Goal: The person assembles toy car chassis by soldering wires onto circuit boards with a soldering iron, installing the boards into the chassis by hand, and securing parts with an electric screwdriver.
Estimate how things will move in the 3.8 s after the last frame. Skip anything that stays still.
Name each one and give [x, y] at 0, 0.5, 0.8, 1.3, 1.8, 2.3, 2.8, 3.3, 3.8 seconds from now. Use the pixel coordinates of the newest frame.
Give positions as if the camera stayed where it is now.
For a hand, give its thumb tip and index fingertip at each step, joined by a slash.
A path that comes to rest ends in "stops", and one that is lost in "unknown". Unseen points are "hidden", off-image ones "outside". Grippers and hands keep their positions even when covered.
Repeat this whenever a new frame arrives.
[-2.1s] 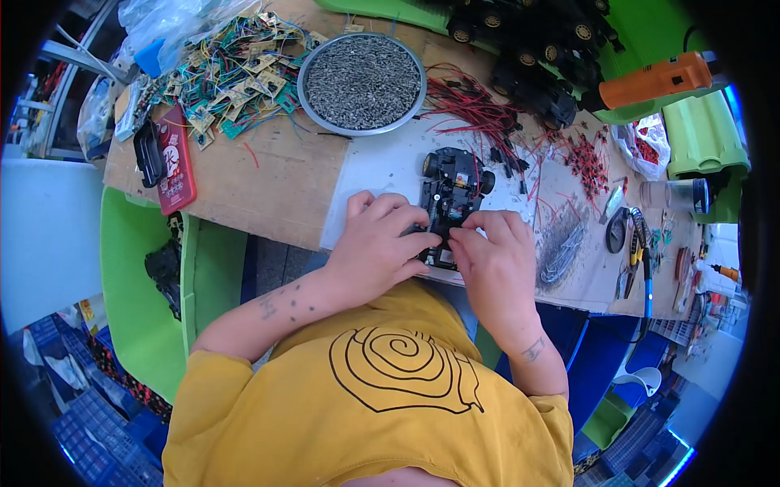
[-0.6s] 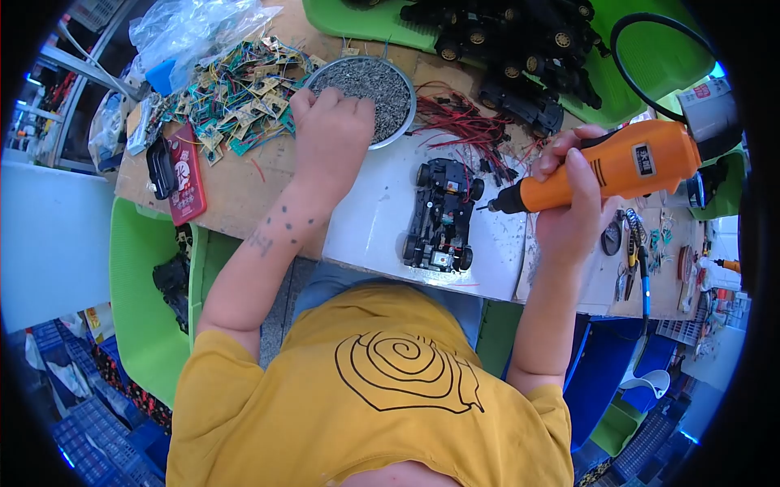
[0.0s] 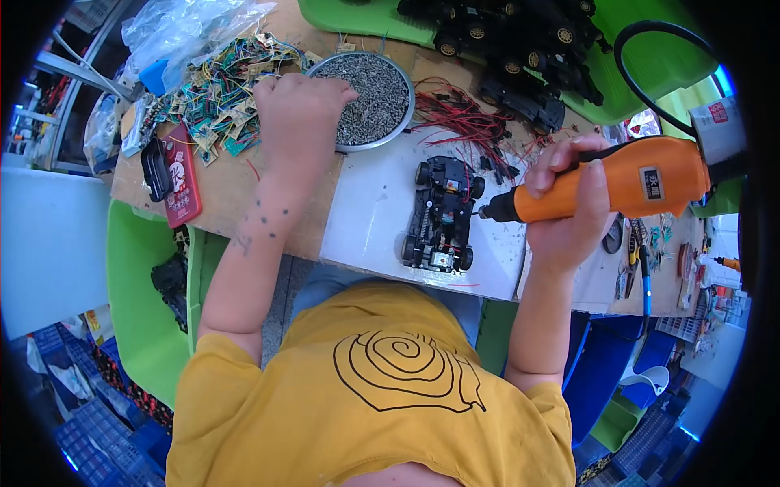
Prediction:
orange electric screwdriver: [615, 183] [606, 208] [607, 213] [606, 221] [585, 226] [584, 221] [595, 268] [578, 260] [615, 241]
left hand: [344, 94]/[339, 89] [443, 233]/[436, 220] [450, 236]/[440, 220] [440, 233]/[439, 226] [436, 264]/[438, 252] [434, 261]/[438, 250] [433, 262]/[428, 255] [434, 271]/[431, 240] [438, 266]/[436, 239]
right hand: [591, 167]/[579, 142] [614, 213]/[566, 162] [615, 219]/[569, 168] [607, 231]/[564, 176] [553, 222]/[537, 186] [531, 209]/[524, 180] [566, 277]/[542, 220] [523, 256]/[524, 215] [600, 242]/[590, 190]

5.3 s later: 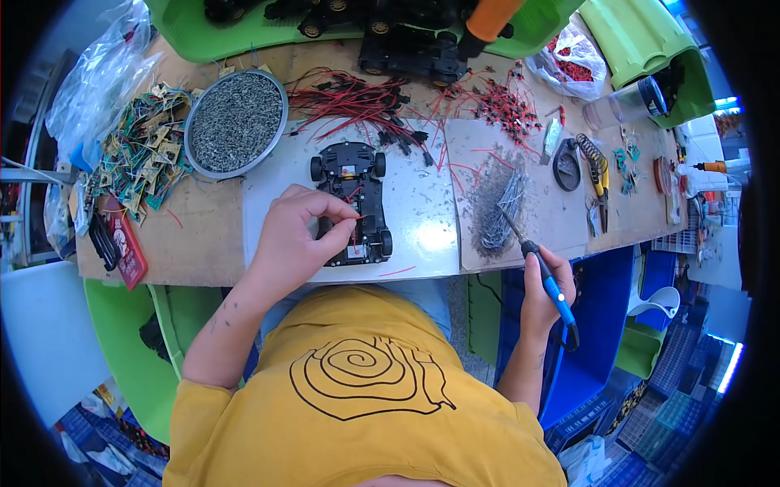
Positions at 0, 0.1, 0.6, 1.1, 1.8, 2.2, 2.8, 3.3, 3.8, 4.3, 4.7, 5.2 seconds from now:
blue soldering iron: [545, 275] [545, 275] [541, 277] [450, 277] [460, 275] [463, 270] [456, 274] [448, 276] [460, 274] [460, 268] [471, 261] [438, 241]
left hand: [351, 229]/[348, 220] [348, 229]/[348, 221] [339, 231]/[337, 224] [341, 242]/[337, 236] [342, 240]/[336, 235] [341, 239]/[333, 233] [339, 240]/[331, 234] [343, 241]/[334, 239] [343, 241]/[333, 237] [342, 242]/[333, 230] [172, 187]/[163, 177] [160, 175]/[154, 158]
right hand: [528, 257]/[538, 249] [528, 257]/[538, 249] [523, 260]/[532, 250] [423, 273]/[432, 256] [430, 271]/[440, 255] [438, 268]/[448, 250] [430, 271]/[438, 254] [423, 273]/[433, 257] [435, 274]/[445, 257] [438, 271]/[449, 252] [445, 260]/[457, 239] [409, 258]/[423, 207]

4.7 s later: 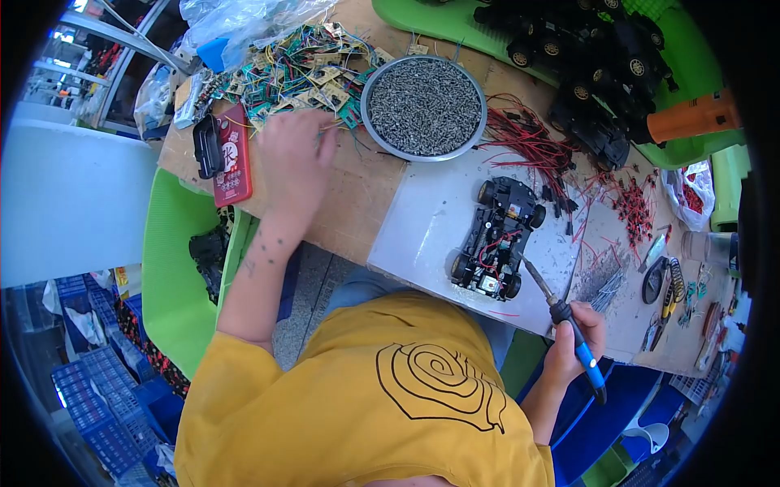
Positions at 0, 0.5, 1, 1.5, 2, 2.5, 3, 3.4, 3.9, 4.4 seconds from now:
blue soldering iron: [574, 334] [572, 312] [575, 282] [585, 283] [580, 313] [564, 307] [566, 299] [581, 315] [556, 354] [580, 339]
small green and tan circuit board with wires: hidden [336, 110] [535, 259] [555, 272] [543, 293] [529, 285] [526, 278] [527, 270] stops
left hand: [331, 133]/[326, 119] [337, 118]/[338, 98] [495, 241]/[493, 216] [498, 278]/[506, 268] [481, 258]/[495, 253] [483, 280]/[492, 274] [500, 278]/[501, 267] [505, 269]/[502, 263] stops
right hand: [559, 325]/[570, 311] [546, 315]/[571, 278] [535, 279]/[564, 249] [549, 289]/[577, 254] [549, 305]/[575, 282] [536, 295]/[557, 275] [536, 289]/[556, 270] [547, 311]/[583, 278] [534, 343]/[558, 331] [550, 330]/[571, 312]

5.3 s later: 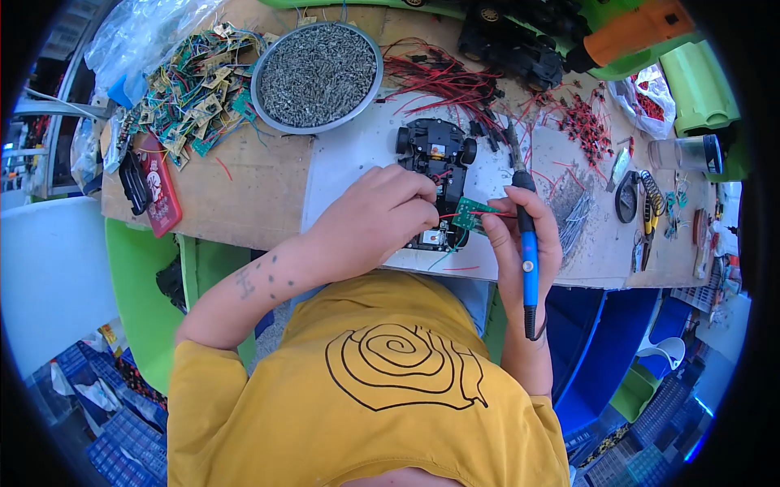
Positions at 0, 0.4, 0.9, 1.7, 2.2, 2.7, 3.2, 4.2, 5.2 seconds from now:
blue soldering iron: [526, 229] [526, 225] [516, 230] [527, 293] [517, 293] [540, 237] [525, 208] [498, 252] [509, 244]
small green and tan circuit board with wires: [472, 215] [469, 212] [460, 211] [462, 200] [461, 198] [462, 198] [464, 202] [398, 230] [428, 239]
left hand: [415, 237]/[424, 231] [414, 239]/[420, 233] [435, 214]/[433, 209] [439, 206]/[434, 205] [439, 205]/[433, 206] [439, 207]/[433, 207] [448, 204]/[443, 184] [413, 198]/[414, 188] [431, 213]/[423, 206]
right hand: [485, 220]/[506, 189] [486, 215]/[505, 186] [474, 218]/[490, 188] [489, 285]/[516, 255] [492, 280]/[509, 262] [499, 220]/[527, 194] [475, 209]/[511, 164] [451, 256]/[475, 225] [475, 227]/[493, 192]

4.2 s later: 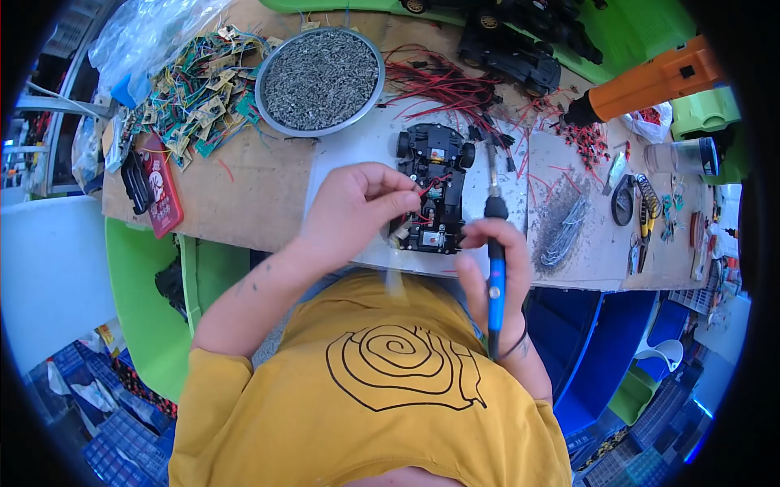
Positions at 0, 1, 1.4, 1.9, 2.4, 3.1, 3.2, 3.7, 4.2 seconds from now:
blue soldering iron: [496, 253] [507, 245] [515, 285] [505, 286] [515, 287] [501, 280] [499, 279] [485, 270] [482, 245]
small green and tan circuit board with wires: [399, 231] [427, 241] [428, 241] [429, 240] [429, 240] [424, 236] [425, 236] [427, 236] [435, 228]
left hand: [413, 201]/[414, 191] [430, 215]/[423, 208] [430, 215]/[424, 209] [431, 212]/[425, 206] [432, 211]/[424, 206] [414, 208]/[404, 210] [415, 207]/[405, 209] [413, 208]/[408, 208] [434, 221]/[441, 201]
right hand: [450, 257]/[474, 226] [474, 228]/[492, 195] [486, 272]/[503, 254] [480, 270]/[496, 251] [487, 273]/[505, 255] unknown

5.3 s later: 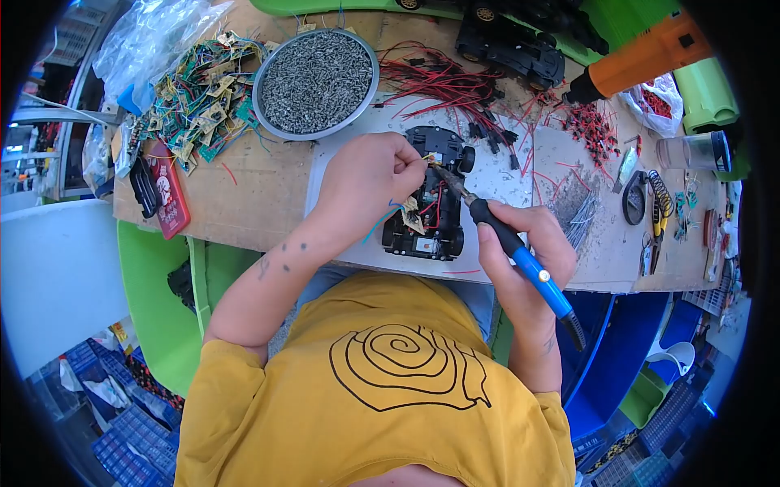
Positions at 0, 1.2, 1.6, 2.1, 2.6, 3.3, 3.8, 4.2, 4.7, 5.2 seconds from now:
blue soldering iron: [508, 240] [527, 248] [532, 246] [525, 239] [529, 243] [539, 281] [520, 323] [517, 318] [513, 317] [525, 317]
left hand: [420, 171]/[409, 173] [420, 168]/[409, 172] [426, 167]/[416, 163] [429, 170]/[413, 169] [431, 170]/[413, 169] [388, 227]/[401, 213] [412, 260]/[432, 245] [409, 250]/[425, 235] stops
right hand: [483, 230]/[496, 208] [498, 234]/[514, 214] [503, 232]/[518, 215] [496, 226]/[511, 207] [499, 230]/[514, 211] [516, 270]/[531, 250] [498, 313]/[512, 298] [494, 308]/[508, 294] [492, 306]/[505, 291] [501, 307]/[516, 291]

